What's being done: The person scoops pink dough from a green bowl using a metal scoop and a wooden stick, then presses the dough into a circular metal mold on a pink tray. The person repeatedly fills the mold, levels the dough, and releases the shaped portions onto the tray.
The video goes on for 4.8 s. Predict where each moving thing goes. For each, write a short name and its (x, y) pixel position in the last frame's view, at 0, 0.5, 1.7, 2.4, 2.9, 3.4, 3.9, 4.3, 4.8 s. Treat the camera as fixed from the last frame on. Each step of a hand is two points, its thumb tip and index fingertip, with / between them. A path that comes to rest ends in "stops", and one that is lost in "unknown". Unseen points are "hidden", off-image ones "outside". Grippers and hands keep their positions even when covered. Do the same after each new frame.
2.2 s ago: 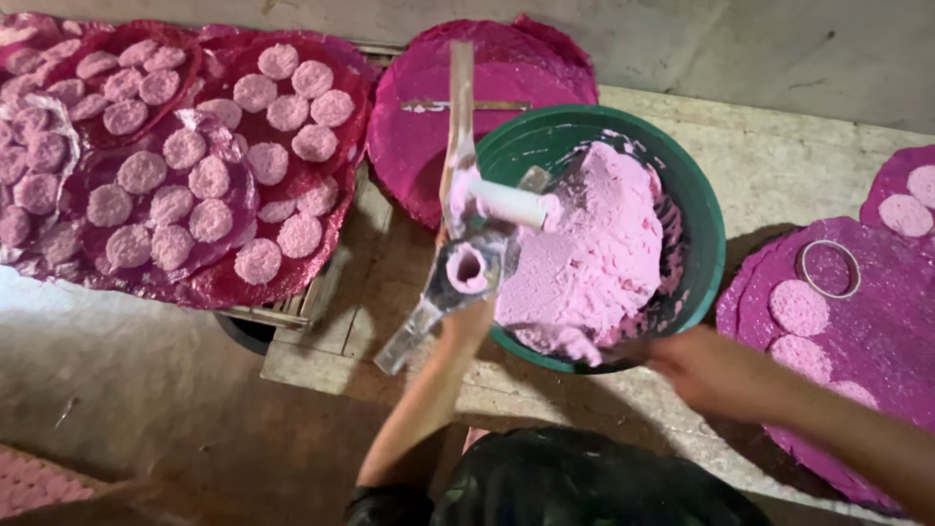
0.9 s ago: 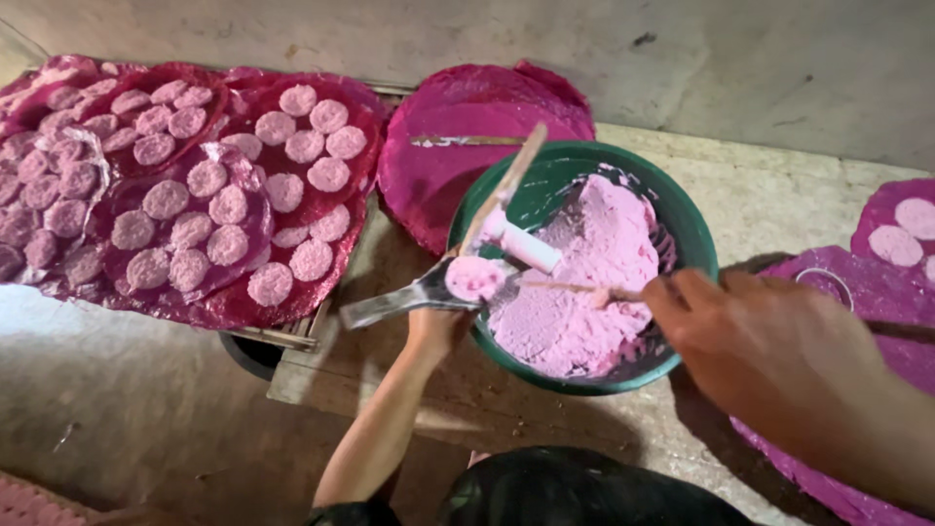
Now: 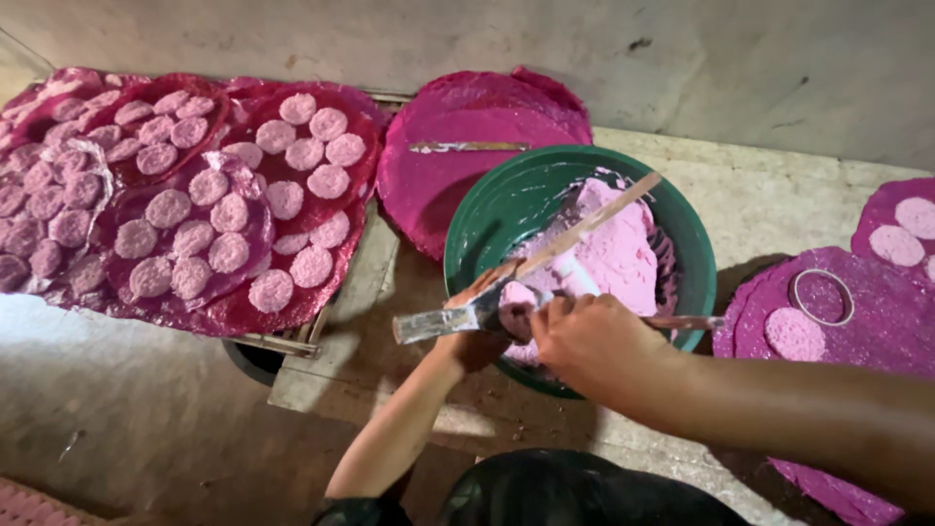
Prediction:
metal dough press body with brass barrel: (507, 308) (496, 288) (469, 247) (690, 379) (921, 473) (887, 398) outside outside outside
wooden-handled white plunger: (558, 257) (540, 223) (478, 166) (840, 328) outside outside outside outside outside
flat wooden stick: (654, 321) (685, 290) (562, 282) (599, 309) stops
circular ring mold: (821, 297) (821, 297) (821, 297) (821, 297) (821, 297) (821, 297) (821, 297) (821, 297) (819, 386)
round magenta tray: (844, 365) (844, 365) (844, 365) (844, 365) (844, 365) (844, 365) (886, 375) outside outside
left hand: (523, 307)/(528, 285) (524, 298)/(518, 264) (471, 240)/(464, 196) (685, 414)/(718, 388) outside (911, 404)/outside (731, 328)/(710, 310) (803, 426)/(735, 360) (825, 424)/(824, 332)
right hand: (567, 335)/(556, 314) (574, 306)/(557, 284) (575, 313)/(561, 287) (932, 301)/(821, 218) outside outside outside outside outside

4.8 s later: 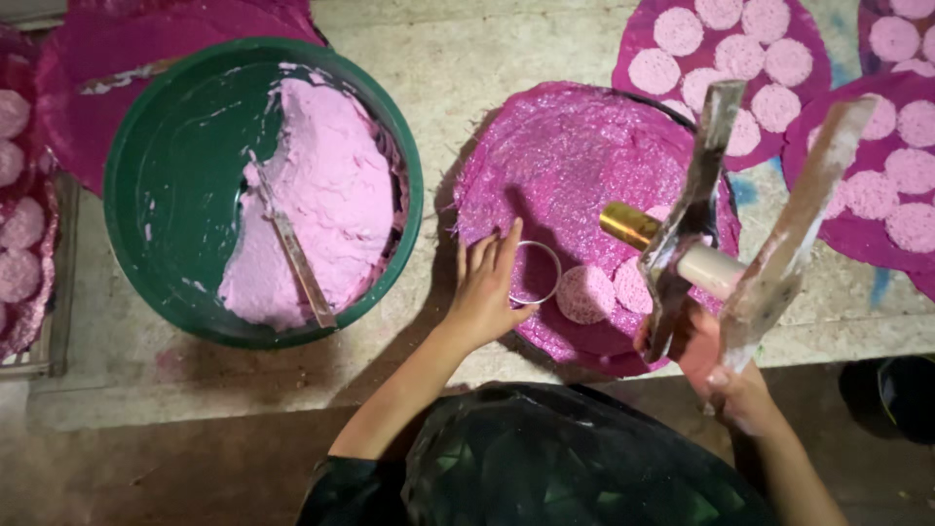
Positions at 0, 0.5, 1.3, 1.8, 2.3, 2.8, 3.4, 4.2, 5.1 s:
metal dough press body with brass barrel: (676, 251) (555, 318) (532, 291) (526, 262) (533, 262) (519, 246) (665, 243) (608, 223) (516, 213)
wooden-handled white plunger: (751, 289) (618, 295) (567, 265) (564, 243) (571, 237) (568, 234) (728, 261) (650, 223) (541, 180)
circular ring mold: (530, 272) (527, 283) (527, 283) (527, 283) (527, 283) (527, 283) (533, 280) (517, 214) (506, 221)
left hand: (536, 308)/(512, 221) (461, 197)/(541, 161) (435, 208)/(451, 203) (423, 170)/(448, 170) (434, 177)/(458, 172) (430, 158)/(471, 153) (536, 316)/(523, 242) (521, 191)/(503, 143) (426, 129)/(440, 143)
right hand: (711, 375)/(657, 297) (685, 334)/(608, 351) (609, 276)/(632, 331) (604, 264)/(608, 299) (606, 255)/(619, 297) (612, 263)/(592, 264) (759, 315)/(672, 284) (682, 250)/(641, 277) (572, 189)/(596, 210)

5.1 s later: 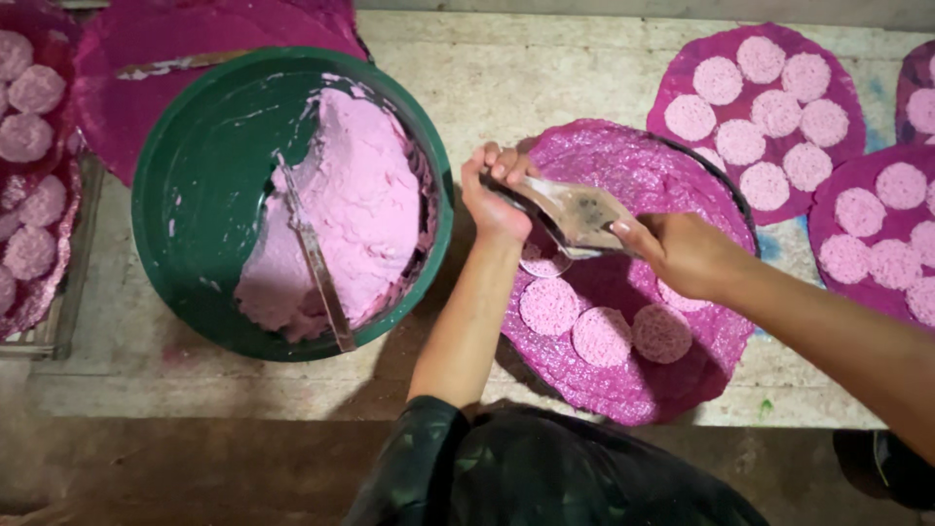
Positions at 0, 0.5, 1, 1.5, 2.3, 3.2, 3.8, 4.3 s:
metal dough press body with brass barrel: (555, 243) (548, 248) (557, 228) (659, 217) (757, 317) (24, 472) (56, 303) (61, 308)
wooden-handled white plunger: (584, 213) (571, 221) (576, 201) (700, 218) (801, 332) outside (37, 211) (35, 221)
flat wooden stick: (317, 272) (317, 272) (317, 272) (317, 272) (317, 272) (317, 272) (272, 225) (253, 244)
circular ring mold: (544, 251) (544, 251) (544, 251) (548, 242) (573, 181) stops
left hand: (477, 150)/(489, 165) (472, 151)/(479, 168) (479, 132)/(486, 151) (580, 263)/(533, 196) (747, 383)/(798, 273) (50, 519)/(108, 457) (107, 295)/(99, 295) (97, 283)/(37, 258)
right hand: (616, 226)/(635, 249) (605, 226)/(625, 265) (609, 213)/(620, 230) (741, 275)/(674, 261) (811, 396)/(811, 359) outside/(293, 467) (277, 248)/(286, 227) (255, 266)/(249, 251)

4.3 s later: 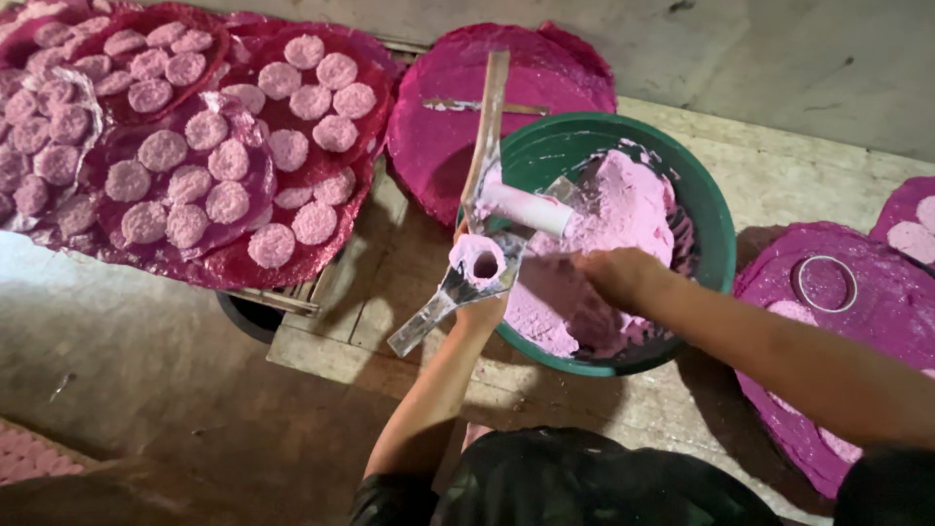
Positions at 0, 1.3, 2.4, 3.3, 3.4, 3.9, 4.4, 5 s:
metal dough press body with brass barrel: (478, 269) (499, 263) (509, 271) (465, 236) (461, 225) (486, 229) (512, 251) (481, 235)
wooden-handled white plunger: (497, 196) (541, 219) (560, 220) (494, 150) (488, 144) (492, 131) (517, 132) (494, 144)
flat wooden stick: (562, 259) (651, 273) (672, 288) (542, 286) (548, 304) (569, 282) (600, 255) (615, 249)
left hand: (512, 256)/(483, 224) (524, 279)/(517, 232) (524, 274)/(524, 231) (480, 205)/(456, 182) (480, 208)/(457, 179) (494, 220)/(482, 177) (501, 236)/(474, 157) (490, 219)/(464, 156)
right hand: (589, 277)/(578, 263) (711, 308)/(677, 285) (672, 320)/(638, 288) (565, 320)/(554, 282) (586, 328)/(576, 294) (587, 315)/(581, 286) (623, 281)/(604, 258) (652, 281)/(626, 260)

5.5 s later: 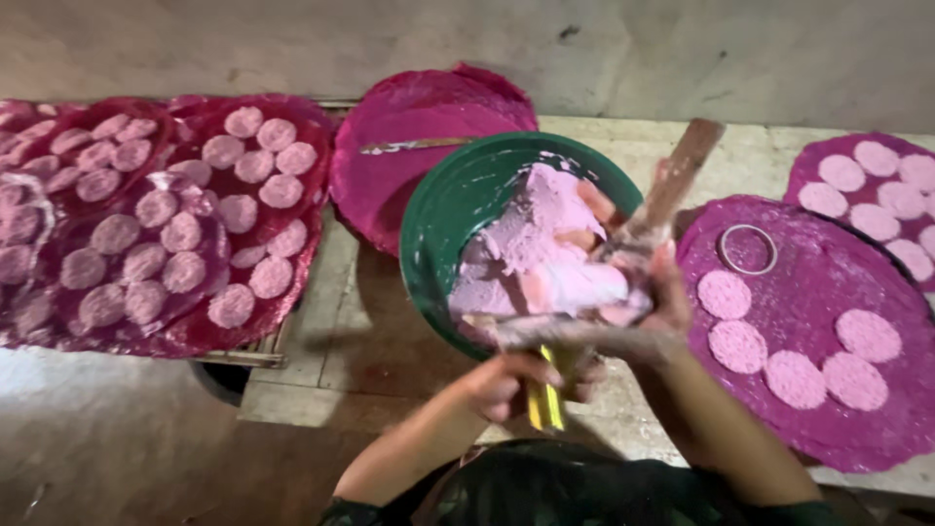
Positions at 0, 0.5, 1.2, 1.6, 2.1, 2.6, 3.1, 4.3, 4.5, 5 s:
metal dough press body with brass barrel: (546, 348) (600, 407) (861, 345) outside (930, 337) outside (842, 377) (833, 338) (826, 321) (835, 337)
wooden-handled white plunger: (621, 278) (699, 443) outside outside outside outside (931, 377) (883, 321) (877, 311) (881, 321)
flat wooden stick: (549, 276) (543, 299) stops
circular ring mold: (747, 248) (747, 248) (747, 248) (747, 248) (747, 248) (782, 357) (811, 357) stops
round magenta tray: (796, 330) (796, 330) (796, 330) (832, 325) (858, 328) (874, 315) stops
left hand: (550, 376)/(582, 349) (619, 449)/(630, 406) (798, 307)/(822, 259) (697, 258)/(697, 249) (768, 386)/(729, 356) (791, 393)/(764, 313) (847, 281)/(823, 259) (731, 264)/(755, 259) (732, 242)/(759, 240) (728, 254)/(756, 255)
right hand: (677, 257)/(634, 192) (699, 459)/(714, 434) outside/(917, 426) outside outside outside outside/(923, 442) outside (927, 336)/(913, 368) (925, 339)/(933, 393)

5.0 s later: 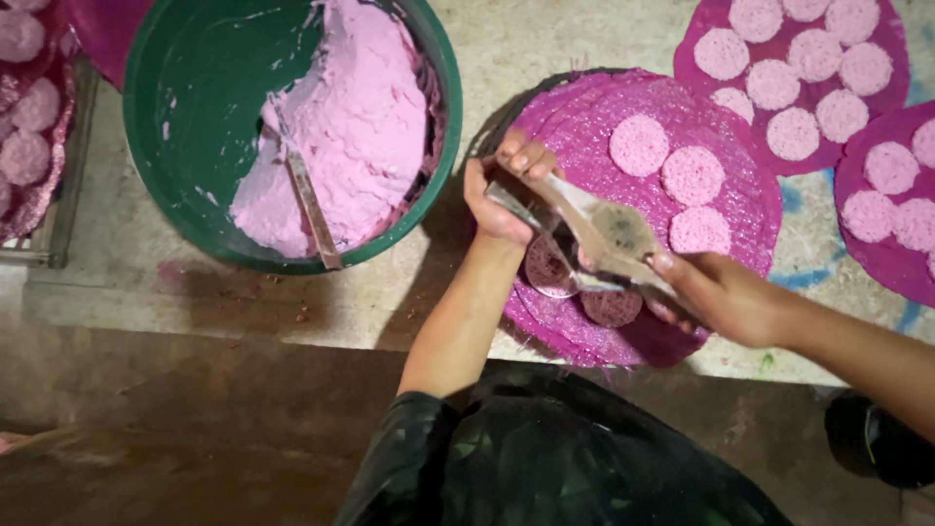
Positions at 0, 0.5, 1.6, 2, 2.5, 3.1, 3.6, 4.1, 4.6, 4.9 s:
metal dough press body with brass barrel: (567, 251) (552, 235) (803, 293) (803, 297) (790, 295) (805, 312) (660, 266) (605, 221) (621, 197) (605, 211)
wooden-handled white plunger: (614, 234) (600, 228) (861, 340) (861, 352) (846, 344) (863, 359) (720, 263) (645, 200) (661, 182) (643, 196)
circular ring mold: (555, 267) (555, 267) (559, 266) (558, 268) (555, 270) (628, 223) (620, 229) stops
left hand: (468, 151)/(502, 152) (467, 124)/(504, 133) (561, 235)/(555, 233) (537, 258)/(559, 225) (544, 306)/(552, 229) (611, 260)/(635, 176) (610, 134)/(704, 125) (529, 97)/(554, 126) (558, 82)/(571, 111) (550, 93)/(561, 120)
right hand: (651, 253)/(655, 305) (642, 250)/(627, 250) (822, 392)/(774, 326) (835, 409)/(783, 325) (828, 404)/(776, 321) (852, 426)/(807, 328) (753, 308)/(700, 341) (678, 224)/(677, 270) (686, 209)/(701, 214) (675, 222)/(668, 238)

